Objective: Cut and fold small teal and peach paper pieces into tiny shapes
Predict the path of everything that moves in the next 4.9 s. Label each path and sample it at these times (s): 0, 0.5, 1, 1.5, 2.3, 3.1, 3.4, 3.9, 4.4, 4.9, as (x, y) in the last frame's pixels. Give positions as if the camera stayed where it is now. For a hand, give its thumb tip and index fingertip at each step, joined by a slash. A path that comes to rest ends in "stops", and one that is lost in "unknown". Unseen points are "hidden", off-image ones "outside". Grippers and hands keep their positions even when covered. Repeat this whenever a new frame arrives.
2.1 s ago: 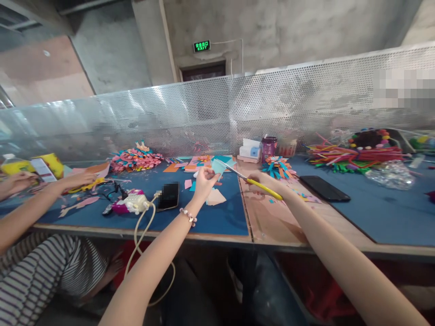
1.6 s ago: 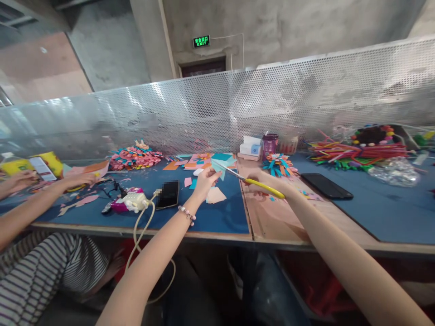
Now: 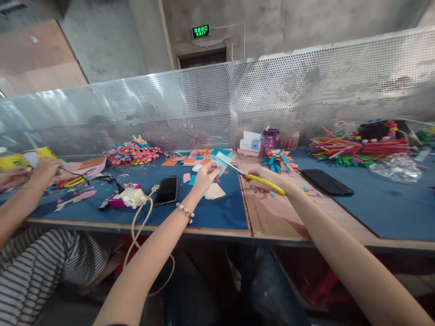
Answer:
right hand: (251, 185)/(249, 184) (251, 185)/(250, 185) (252, 184)/(250, 185) (252, 185)/(250, 185) (252, 185)/(249, 185) (252, 186)/(248, 185) (252, 185)/(249, 185) (245, 174)/(253, 178) (244, 177)/(251, 172) (245, 181)/(247, 177)

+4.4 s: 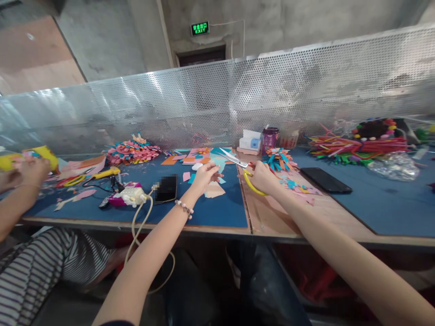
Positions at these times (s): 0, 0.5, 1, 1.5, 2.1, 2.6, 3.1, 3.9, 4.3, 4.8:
scissors with yellow and red handles: (247, 170) (244, 181) (246, 185) stops
light teal paper piece: (219, 165) (219, 168) (228, 175) (232, 172) (222, 165) (216, 167) (218, 170) (219, 168) stops
left hand: (221, 166)/(219, 168) (218, 161)/(223, 169) (228, 171)/(232, 175) (224, 166)/(229, 171) (219, 165)/(220, 169) unknown
right hand: (244, 175)/(250, 170) (245, 180)/(247, 176) (233, 176)/(237, 177) (236, 173)/(236, 171) (222, 166)/(223, 163) (216, 167)/(217, 165) (221, 169)/(219, 168) (222, 168)/(219, 166) (222, 169)/(221, 169) (221, 166)/(220, 164)

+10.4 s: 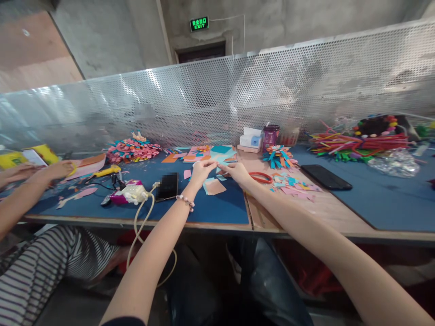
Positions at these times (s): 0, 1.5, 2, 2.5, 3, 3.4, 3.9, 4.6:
right hand: (220, 166)/(218, 167) (216, 169)/(214, 170) (215, 171)/(212, 171) (215, 170)/(212, 170) (216, 169)/(215, 168) (220, 168)/(216, 161) (222, 162)/(221, 159) (247, 176)/(251, 177)

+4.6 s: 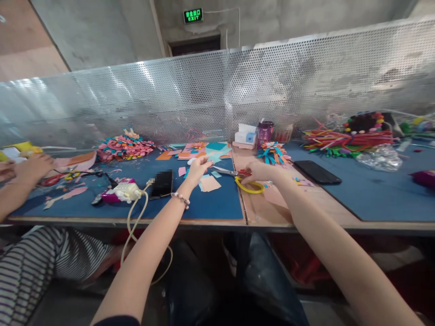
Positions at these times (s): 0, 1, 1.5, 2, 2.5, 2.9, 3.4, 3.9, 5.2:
scissors with yellow and red handles: (240, 177) (237, 152) (239, 147) (240, 144) (239, 156) (237, 166) stops
left hand: (213, 162)/(214, 161) (210, 159)/(210, 156) (212, 159)/(211, 157) (212, 159)/(211, 157) (211, 159)/(210, 155) stops
right hand: (242, 172)/(246, 173) (241, 156)/(239, 160) (242, 154)/(237, 156) (242, 152)/(237, 154) unknown

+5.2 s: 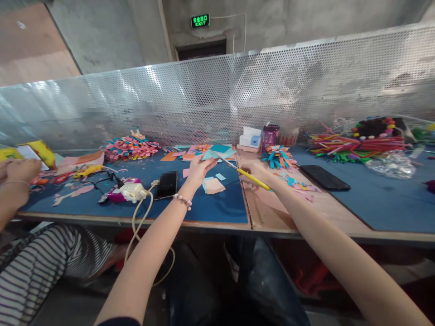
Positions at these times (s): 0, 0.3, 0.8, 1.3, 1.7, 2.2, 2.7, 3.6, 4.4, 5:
light teal paper piece: (211, 155) (211, 155) (211, 155) (211, 155) (211, 155) (211, 154) (210, 155) (210, 155) (219, 171) (228, 184)
left hand: (215, 159)/(212, 155) (215, 159)/(213, 156) (215, 160)/(213, 155) (215, 160)/(214, 155) (215, 159)/(213, 155) (215, 159)/(214, 155) (215, 159)/(214, 155) (215, 160)/(214, 156) (223, 173)/(220, 172) (226, 188)/(227, 188)
right hand: (239, 176)/(240, 177) (239, 176)/(240, 177) (239, 177)/(240, 177) (239, 177)/(240, 177) (238, 177)/(240, 178) (239, 177)/(241, 178) (238, 177)/(240, 178) (238, 177)/(241, 178) (245, 174)/(248, 172) (232, 177)/(232, 172)

